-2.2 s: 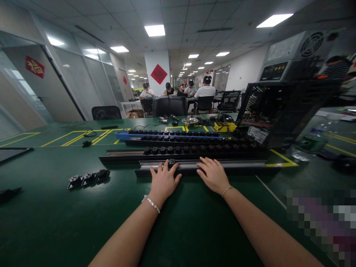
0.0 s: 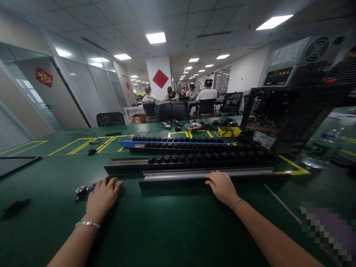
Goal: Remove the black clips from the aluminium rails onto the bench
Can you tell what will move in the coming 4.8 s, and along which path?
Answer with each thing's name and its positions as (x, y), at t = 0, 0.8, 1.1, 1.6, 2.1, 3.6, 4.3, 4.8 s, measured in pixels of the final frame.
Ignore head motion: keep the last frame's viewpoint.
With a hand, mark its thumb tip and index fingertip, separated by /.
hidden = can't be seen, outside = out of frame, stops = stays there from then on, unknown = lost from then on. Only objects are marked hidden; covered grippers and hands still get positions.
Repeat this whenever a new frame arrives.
black aluminium rail: (210, 179) (199, 146) (201, 149) (203, 159) stops
long black aluminium rail with clips: (192, 163) (189, 165) (191, 170) (208, 178) (217, 178) (211, 175) stops
black clip: (152, 160) (152, 160) (152, 160) (152, 160) (152, 160) (170, 172) (154, 174) (143, 174)
right hand: (207, 180)/(205, 180) (193, 146)/(192, 146) (194, 149)/(192, 148) (200, 160)/(197, 158) (201, 162)/(198, 161) (191, 181)/(194, 166) stops

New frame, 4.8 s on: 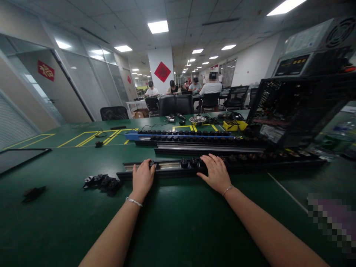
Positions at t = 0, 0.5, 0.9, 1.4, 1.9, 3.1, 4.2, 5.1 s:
black clip: (152, 165) (136, 167) (134, 167) (121, 167) (117, 167) hidden (105, 171) (105, 171)
left hand: (153, 165)/(151, 160) (138, 166)/(137, 162) (138, 164)/(133, 161) (126, 165)/(120, 162) (123, 164)/(115, 160) (111, 159)/(106, 155) (187, 163)/(183, 156) (182, 163)/(180, 158)

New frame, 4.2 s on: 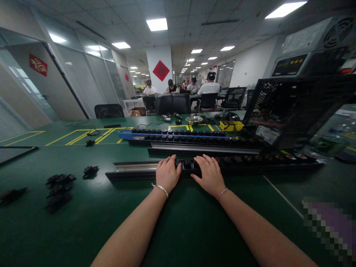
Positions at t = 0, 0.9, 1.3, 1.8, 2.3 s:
black clip: (178, 164) (173, 163) (170, 163) (164, 164) (152, 165)
left hand: (180, 164)/(176, 156) (175, 164)/(173, 159) (171, 164)/(169, 160) (164, 164)/(163, 160) (153, 164)/(152, 161)

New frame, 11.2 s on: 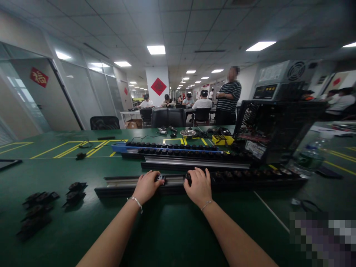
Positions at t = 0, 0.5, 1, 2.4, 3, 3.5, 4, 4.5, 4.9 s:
black clip: (160, 179) (145, 179) (126, 179) (73, 191) (54, 201) stops
black clip: (189, 177) (189, 177) (189, 177) (189, 177) (189, 177) (187, 175) (180, 177) (171, 177) (166, 177)
left hand: (162, 180)/(160, 175) (146, 180)/(145, 175) (128, 179)/(127, 175) (77, 190)/(81, 188) (156, 175)/(156, 168) (190, 180)/(188, 173) (183, 180)/(181, 173) (173, 180)/(172, 173) (168, 180)/(167, 173)
right hand: (187, 179)/(187, 174) (187, 179)/(187, 174) (187, 179)/(187, 173) (187, 179)/(187, 174) (191, 179)/(188, 171) (195, 177)/(191, 173) stops

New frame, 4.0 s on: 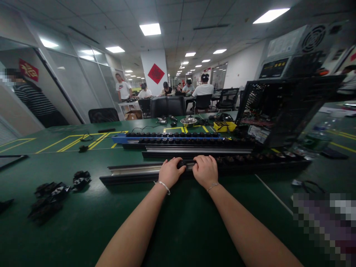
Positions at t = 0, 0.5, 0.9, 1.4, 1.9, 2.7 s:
black clip: (181, 164) (172, 164) (168, 165) (161, 166) (150, 166) (131, 166)
left hand: (184, 167)/(182, 160) (174, 167)/(173, 161) (170, 168)/(169, 161) (161, 168)/(161, 162) (152, 168)/(152, 162) (133, 168)/(135, 162)

